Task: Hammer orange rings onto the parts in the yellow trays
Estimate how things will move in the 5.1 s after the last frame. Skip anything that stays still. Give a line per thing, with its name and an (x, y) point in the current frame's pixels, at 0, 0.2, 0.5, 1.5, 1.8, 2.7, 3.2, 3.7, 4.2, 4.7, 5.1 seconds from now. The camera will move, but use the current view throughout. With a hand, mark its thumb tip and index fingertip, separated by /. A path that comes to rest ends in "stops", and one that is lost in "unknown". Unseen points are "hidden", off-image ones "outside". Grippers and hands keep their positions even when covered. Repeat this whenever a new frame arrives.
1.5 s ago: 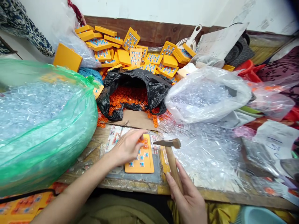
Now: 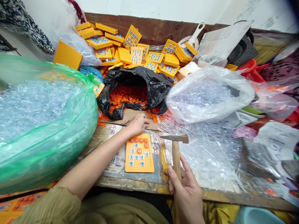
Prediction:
wooden-handled hammer: (176, 161) (175, 163) (164, 170) (171, 164) (174, 157) (173, 158) (173, 159) (164, 163) (151, 171) (174, 160) (173, 161)
orange ring: hidden (141, 131) (137, 157) stops
left hand: (147, 124)/(148, 127) (142, 135)/(147, 128) (136, 158)/(141, 142) (138, 130)/(141, 129) (151, 118)/(153, 119) (145, 114)/(147, 116) (139, 117)/(143, 117) (130, 153)/(134, 134) (129, 158)/(133, 137) (149, 126)/(153, 127) (151, 124)/(152, 122)
right hand: (169, 168)/(179, 154) (170, 173)/(177, 159) (165, 188)/(166, 169) (167, 175)/(169, 160) (168, 166)/(177, 153) (168, 165)/(175, 153) (167, 166)/(175, 152) (163, 176)/(165, 158) (159, 189)/(153, 170) (168, 168)/(178, 155) (167, 170)/(177, 156)

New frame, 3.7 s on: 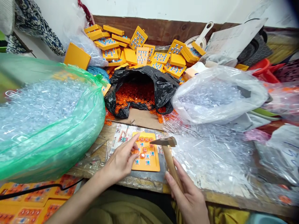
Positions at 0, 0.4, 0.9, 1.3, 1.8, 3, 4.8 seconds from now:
wooden-handled hammer: (170, 164) (157, 170) (180, 161) (179, 162) (181, 168) (181, 162) hidden
orange ring: hidden hidden hidden hidden (148, 140) (148, 155) (148, 155)
left hand: (136, 152)/(140, 133) (135, 156)/(139, 136) (155, 126)/(159, 127) (157, 124)/(158, 122) (152, 143)/(156, 136) (155, 118)/(158, 119) (134, 163)/(136, 150)
right hand: (168, 176)/(171, 158) (165, 188)/(160, 169) (174, 168)/(184, 156) (173, 171)/(183, 157) (175, 180)/(183, 164) (174, 170)/(184, 156) unknown

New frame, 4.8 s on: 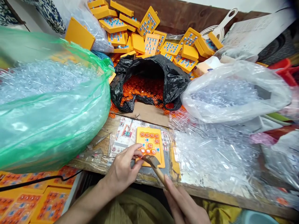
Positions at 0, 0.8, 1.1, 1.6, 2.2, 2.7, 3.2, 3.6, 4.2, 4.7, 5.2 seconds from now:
wooden-handled hammer: hidden (187, 157) (204, 164) (173, 158) (169, 159) stops
yellow tray with blue switches: (150, 147) (158, 146) (163, 152) (144, 148) stops
orange ring: (157, 141) (172, 141) (183, 148) (151, 140) (150, 142) stops
orange ring: (150, 146) (161, 148) (167, 157) (144, 145) (142, 147) stops
orange ring: (148, 151) (156, 157) (159, 167) (141, 151) (140, 153) stops
orange ring: (143, 151) (147, 155) (147, 166) (136, 150) hidden hidden hidden hidden hidden (135, 153) (135, 153)
orange ring: (153, 151) (164, 158) (171, 169) (148, 152) (146, 153) (146, 155) (146, 156) (147, 158) (164, 173) (195, 198) (214, 202)
orange ring: (139, 159) (146, 166) (147, 180) (136, 158) (135, 160) stops
blue and white key switch: hidden hidden hidden hidden hidden hidden hidden (143, 156) (156, 172) (177, 196) outside
left hand: (140, 158)/(143, 145) (154, 163)/(139, 135) (157, 176)/(133, 146) (141, 157)/(133, 138) (148, 165)/(144, 137) (146, 164)/(146, 141) (147, 166)/(146, 142) (148, 172)/(145, 141) (176, 194)/(161, 177) (185, 204)/(177, 193) outside/(217, 208)

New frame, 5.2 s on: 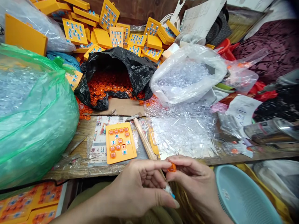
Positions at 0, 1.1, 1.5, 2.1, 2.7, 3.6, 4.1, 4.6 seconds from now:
orange ring: (172, 167) (174, 171) (151, 181) (137, 175) (130, 179) (127, 153) (122, 147) hidden
blue and white key switch: (170, 192) (164, 193) (143, 174) (134, 174) (130, 177) (123, 154) hidden hidden
left hand: (181, 212)/(176, 172) (172, 210)/(164, 172) (147, 179)/(140, 159) (137, 175)/(134, 159) (133, 181)/(131, 160) (123, 169)/(121, 149) (118, 158)/(112, 141) (118, 158)/(112, 140)
right hand: (163, 174)/(171, 162) (170, 178)/(175, 166) (143, 193)/(144, 176) (129, 188)/(131, 170) (124, 197)/(120, 172) (129, 156)/(121, 153) (125, 147)/(121, 145) (126, 146)/(119, 146)

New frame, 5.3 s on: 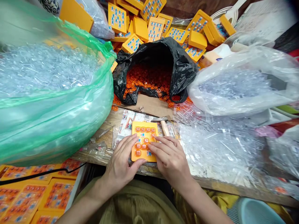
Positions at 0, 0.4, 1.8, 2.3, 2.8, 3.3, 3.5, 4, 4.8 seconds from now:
wooden-handled hammer: (165, 129) (165, 129) (165, 129) (165, 129) (165, 129) (170, 144) (169, 143) (178, 159) (178, 159)
left hand: (143, 157)/(139, 138) (143, 158)/(140, 139) (148, 145)/(155, 141) (123, 116)/(126, 109) (125, 112)/(129, 110) (129, 116)/(133, 117) (129, 117)/(134, 117) (132, 133)/(134, 123) (131, 131)/(133, 123)
right hand: (156, 148)/(147, 147) (160, 152)/(149, 148) (174, 157)/(163, 141) (157, 157)/(148, 146) (185, 149)/(180, 141) (171, 145)/(171, 135) (168, 146)/(167, 137) (208, 91)/(210, 89) (205, 88)/(207, 86)

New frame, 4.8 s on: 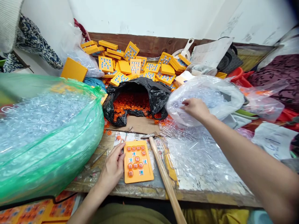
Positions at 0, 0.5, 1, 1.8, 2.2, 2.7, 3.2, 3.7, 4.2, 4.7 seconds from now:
yellow tray with blue switches: (138, 161) (138, 162) (139, 160) (139, 164) (139, 162) (139, 163) (140, 167) (143, 169) (144, 168) (143, 170)
orange ring: (143, 152) (144, 153) (147, 153) (148, 155) (149, 158) (149, 160) (151, 164) (150, 158) hidden hidden
orange ring: (137, 159) (137, 159) (140, 157) (141, 164) (142, 165) (141, 167) (142, 171) (143, 167) hidden hidden
orange ring: (135, 166) (136, 166) (139, 164) (139, 172) (139, 175) (137, 176) (139, 181) (141, 177) (143, 174) (142, 178)
orange ring: (130, 166) (130, 167) (131, 169) (133, 173) (134, 177) (131, 177) (133, 183) (135, 179) (136, 175) hidden
orange ring: (141, 165) (141, 165) (143, 164) hidden hidden hidden hidden hidden (149, 173) (149, 177)
orange ring: (130, 174) (130, 174) (134, 171) hidden hidden hidden hidden (136, 189) (138, 185) (136, 189)
small clear keycap: hidden (152, 149) (147, 159) (149, 164) (149, 165) (149, 167) (151, 171) (153, 169) hidden hidden
left hand: (123, 153)/(125, 144) (123, 155)/(123, 145) (135, 152)/(129, 144) (150, 171)/(128, 149) (149, 171)/(123, 149) (147, 169)/(125, 150) (147, 173)/(127, 158) (150, 169)/(134, 151) (137, 157)/(131, 146) (140, 157)/(132, 147)
right hand: (180, 106)/(181, 104) (157, 142)/(155, 140) (150, 151)/(147, 148) (151, 168)/(151, 160) (153, 169)/(154, 164) (152, 167)/(157, 154) (151, 169)/(149, 154) (173, 128)/(167, 130) (148, 159)/(143, 156) (145, 160)/(154, 148)

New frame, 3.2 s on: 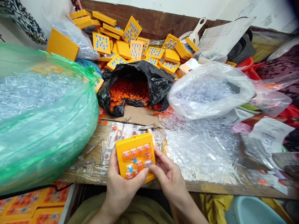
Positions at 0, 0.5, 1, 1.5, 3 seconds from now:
yellow tray with blue switches: (136, 159) (140, 161) (141, 159) (140, 162) (139, 149)
orange ring: (139, 163) (140, 159) hidden hidden (139, 147)
orange ring: (135, 172) (137, 169) (140, 166) (139, 171) (137, 155)
orange ring: (129, 175) (131, 171) (133, 167) hidden (131, 156)
orange ring: hidden hidden (146, 165) (146, 169) (143, 153)
small clear keycap: (149, 164) (151, 162) hidden hidden (148, 148)
long clear plastic keycap: hidden hidden (142, 152) (139, 155) (134, 141)
left hand: (145, 165)/(124, 150) (148, 162)/(132, 142) (135, 149)/(128, 137) (138, 150)/(129, 138) (140, 160)/(133, 134)
right hand: (149, 162)/(148, 146) (173, 120)/(167, 121) (146, 152)/(141, 148) (143, 152)/(153, 140) (173, 134)/(172, 142)

